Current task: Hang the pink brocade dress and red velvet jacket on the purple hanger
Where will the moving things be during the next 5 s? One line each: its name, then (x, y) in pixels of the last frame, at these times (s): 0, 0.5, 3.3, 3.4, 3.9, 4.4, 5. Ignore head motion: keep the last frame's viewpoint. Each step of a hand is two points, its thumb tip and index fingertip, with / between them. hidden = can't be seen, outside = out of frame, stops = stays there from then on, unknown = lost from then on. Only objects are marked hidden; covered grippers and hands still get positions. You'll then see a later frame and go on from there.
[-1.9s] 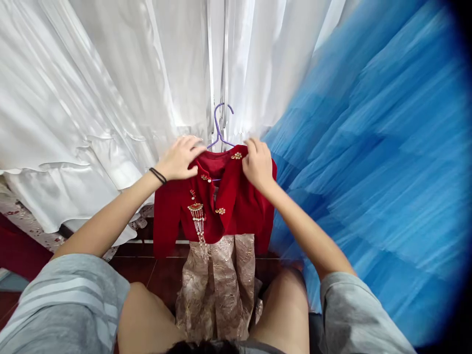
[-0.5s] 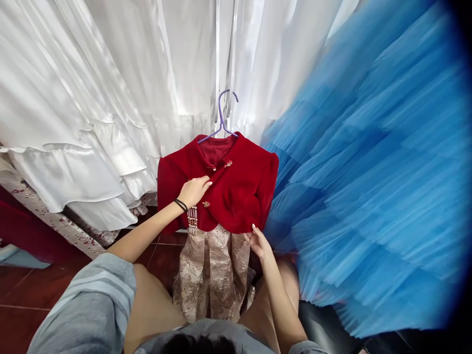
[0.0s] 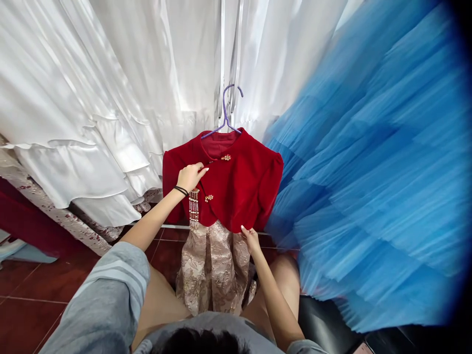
red velvet jacket: (221, 183) (220, 188) (132, 286) stops
pink brocade dress: (215, 258) (215, 258) (216, 268) (214, 272) (218, 273) (223, 272) (221, 271)
left hand: (208, 168)/(204, 171) (203, 165)/(201, 167) (191, 213)/(187, 201) unknown

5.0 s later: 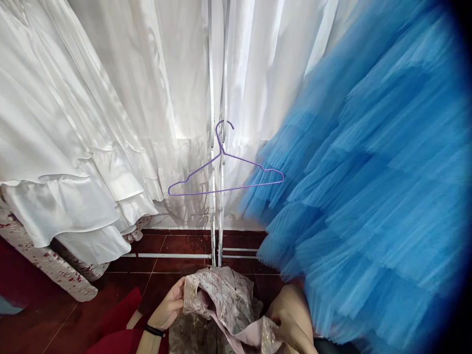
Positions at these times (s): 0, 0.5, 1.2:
pink brocade dress: (220, 315) (215, 315) (205, 275)
left hand: (192, 298)/(195, 280) (191, 273)/(192, 269) (179, 190)/(177, 182)

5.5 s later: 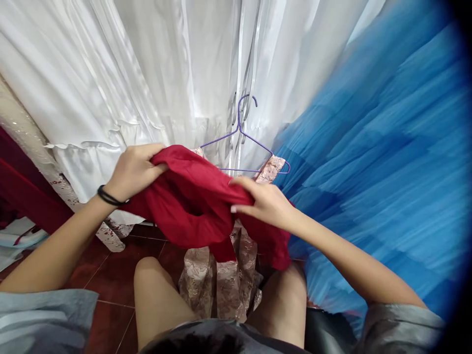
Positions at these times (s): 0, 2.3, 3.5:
red velvet jacket: (203, 202) (165, 153) (204, 184)
right hand: (235, 197)/(233, 176) (199, 108)/(198, 94) (220, 132)/(217, 136)

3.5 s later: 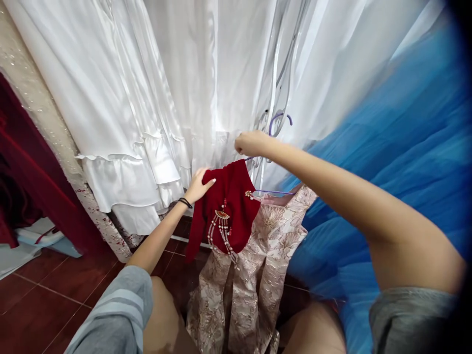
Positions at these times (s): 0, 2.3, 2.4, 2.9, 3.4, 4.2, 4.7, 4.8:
red velvet jacket: (223, 205) (258, 190) (256, 190) (247, 192) (259, 207) stops
left hand: (216, 179)/(213, 172) (233, 171)/(221, 173) (234, 172)/(223, 174) (292, 198)/(286, 188) (280, 184)/(281, 183) (255, 212)/(254, 210) (244, 207)/(250, 196) (241, 203)/(246, 198)
right hand: (244, 151)/(241, 154) (356, 168)/(348, 163) (351, 170)/(347, 170) (346, 181)/(341, 181) (272, 212)/(275, 204) (303, 233)/(311, 223) (285, 230)/(278, 229) (294, 234)/(285, 239)

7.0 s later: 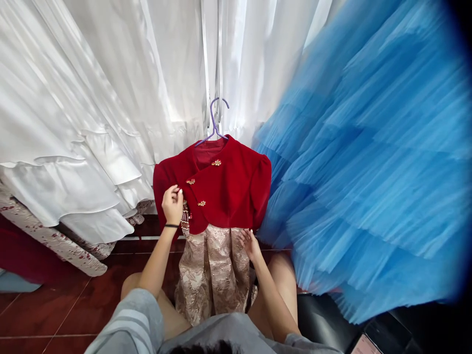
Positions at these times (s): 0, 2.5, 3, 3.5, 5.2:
red velvet jacket: (214, 187) hidden hidden (287, 288) (287, 288)
pink brocade dress: (215, 264) hidden (209, 235) (211, 242) (213, 283)
purple hanger: (215, 135) (215, 135) (215, 135) (213, 141) (220, 145)

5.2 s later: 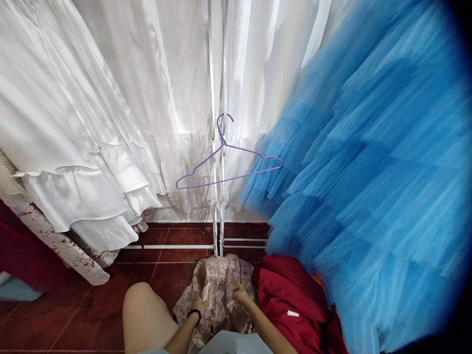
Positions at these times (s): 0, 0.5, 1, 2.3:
pink brocade dress: (217, 295) (216, 294) (218, 284) (223, 256)
left hand: (224, 293)/(220, 303) (219, 288)/(222, 285) (178, 236)/(179, 235) (184, 182)/(180, 179)

